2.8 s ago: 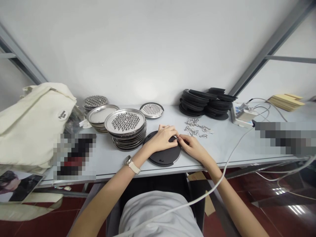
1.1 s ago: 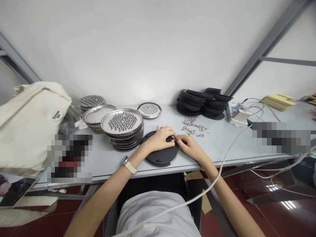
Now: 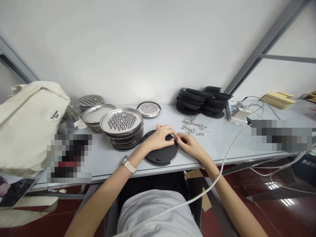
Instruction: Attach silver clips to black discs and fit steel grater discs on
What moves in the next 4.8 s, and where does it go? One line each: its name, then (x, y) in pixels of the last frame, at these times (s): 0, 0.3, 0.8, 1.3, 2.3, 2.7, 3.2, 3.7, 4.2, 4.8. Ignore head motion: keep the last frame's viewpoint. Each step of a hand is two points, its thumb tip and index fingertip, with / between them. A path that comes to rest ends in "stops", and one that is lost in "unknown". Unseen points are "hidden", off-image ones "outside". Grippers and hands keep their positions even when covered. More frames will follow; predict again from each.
right hand: (176, 138)/(179, 144) (177, 138)/(182, 143) (180, 132)/(183, 139) (176, 136)/(180, 143) (176, 137)/(179, 144) (176, 137)/(180, 145) (176, 136)/(180, 145) (176, 137)/(181, 144) (176, 136)/(181, 143) (178, 134)/(183, 142)

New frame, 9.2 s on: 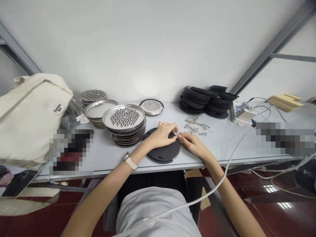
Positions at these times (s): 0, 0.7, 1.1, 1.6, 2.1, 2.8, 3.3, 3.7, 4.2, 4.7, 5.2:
left hand: (176, 136)/(178, 134) (177, 137)/(178, 134) (176, 136)/(179, 135) (178, 136)/(179, 134) (177, 133)/(179, 133) (174, 139)/(176, 133) (176, 142)/(177, 134) (176, 142)/(175, 139) stops

